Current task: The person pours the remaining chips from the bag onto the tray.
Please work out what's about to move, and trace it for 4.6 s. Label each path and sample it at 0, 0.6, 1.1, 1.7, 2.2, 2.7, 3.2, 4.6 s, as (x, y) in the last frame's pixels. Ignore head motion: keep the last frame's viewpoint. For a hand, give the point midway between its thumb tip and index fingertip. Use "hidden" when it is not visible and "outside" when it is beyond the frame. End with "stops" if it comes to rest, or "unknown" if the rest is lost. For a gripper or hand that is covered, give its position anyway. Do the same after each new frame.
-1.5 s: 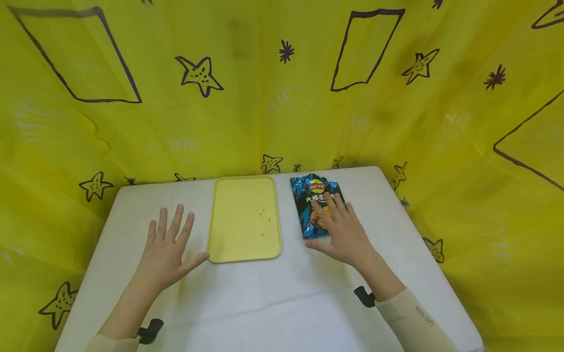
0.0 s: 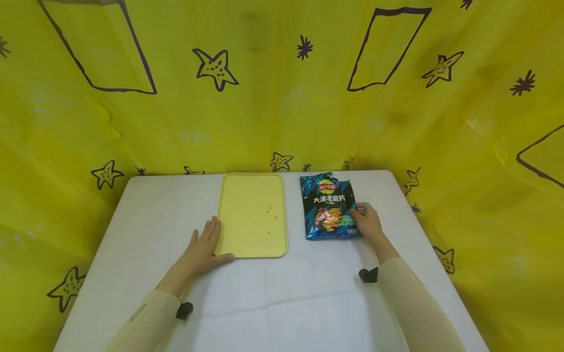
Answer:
blue potato chip bag: (330, 206) (323, 200) (312, 199) (303, 200) (292, 205) (288, 205) (285, 206) (282, 201)
right hand: (359, 208) (353, 193) (342, 187) (326, 187) (307, 188) (296, 187) (288, 189) (275, 183)

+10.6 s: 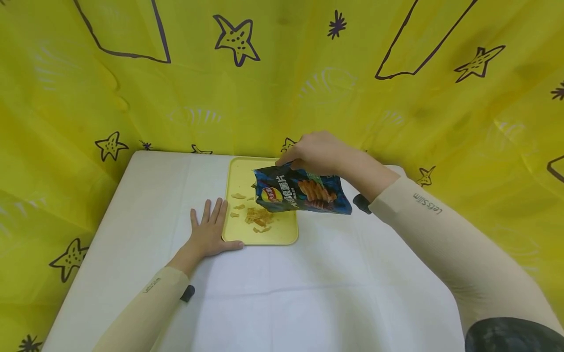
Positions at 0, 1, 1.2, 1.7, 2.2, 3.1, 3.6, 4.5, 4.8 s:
right hand: (288, 168) (289, 166) (290, 166) (289, 167) (292, 169) (290, 170) (290, 170) (313, 167) (343, 182)

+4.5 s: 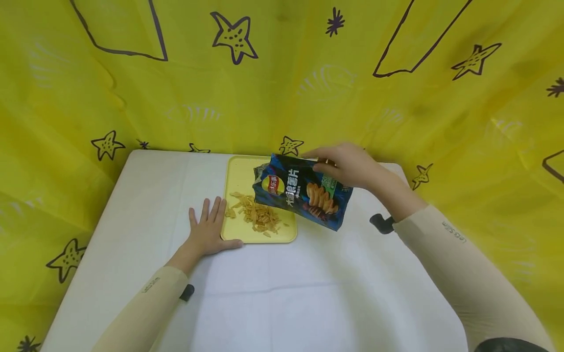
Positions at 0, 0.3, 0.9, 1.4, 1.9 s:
blue potato chip bag: (302, 191) (306, 190) (341, 194) (340, 199) (337, 202)
right hand: (311, 165) (342, 180) (373, 202) (373, 206) (370, 205)

